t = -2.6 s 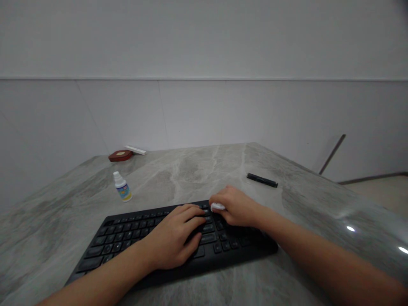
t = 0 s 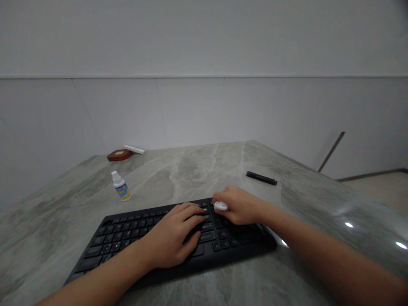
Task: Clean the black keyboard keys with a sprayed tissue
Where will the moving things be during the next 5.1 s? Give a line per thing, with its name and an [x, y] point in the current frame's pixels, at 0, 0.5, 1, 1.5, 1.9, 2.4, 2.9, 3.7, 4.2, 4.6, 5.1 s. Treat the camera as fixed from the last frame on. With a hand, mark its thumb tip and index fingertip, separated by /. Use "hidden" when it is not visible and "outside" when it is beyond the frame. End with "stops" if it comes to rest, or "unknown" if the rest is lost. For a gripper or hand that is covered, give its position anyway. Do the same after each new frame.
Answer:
white folded tissue: [221, 206] [217, 204] [217, 199] [219, 195] [218, 203] [219, 194] [218, 194] [215, 194] [222, 185] [220, 205] [220, 207]
right hand: [218, 211]/[216, 208] [214, 208]/[213, 207] [214, 203]/[212, 203] [213, 200]/[212, 200] [214, 206]/[214, 208] [216, 196]/[214, 197] [212, 197]/[210, 196] [210, 199]/[210, 202] [214, 190]/[214, 192] [215, 207]/[213, 210] [216, 210]/[215, 214]

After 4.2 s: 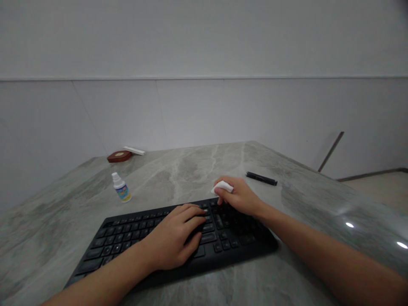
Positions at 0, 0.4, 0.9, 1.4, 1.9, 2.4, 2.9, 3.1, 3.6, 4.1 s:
white folded tissue: [222, 186] [221, 206] [221, 208] [225, 192] [225, 203] [222, 202] [222, 202] [226, 199] [224, 193] [224, 200]
right hand: [215, 191]/[215, 193] [216, 208]/[214, 211] [217, 211]/[217, 215] [219, 195]/[220, 198] [222, 209]/[226, 210] [219, 209]/[222, 210] [219, 209]/[221, 210] [223, 205]/[226, 207] [220, 197]/[219, 198] [224, 204]/[221, 205]

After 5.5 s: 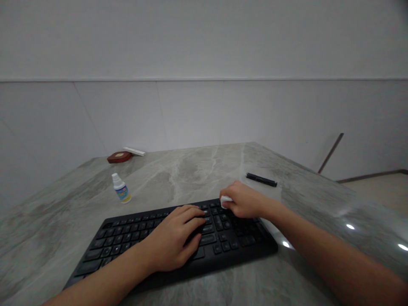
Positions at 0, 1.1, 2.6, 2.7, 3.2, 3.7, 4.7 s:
right hand: [225, 205]/[225, 208] [220, 208]/[219, 209] [224, 210]/[222, 213] [226, 212]/[228, 216] [224, 209]/[223, 211] [226, 210]/[227, 213] [223, 204]/[221, 208]

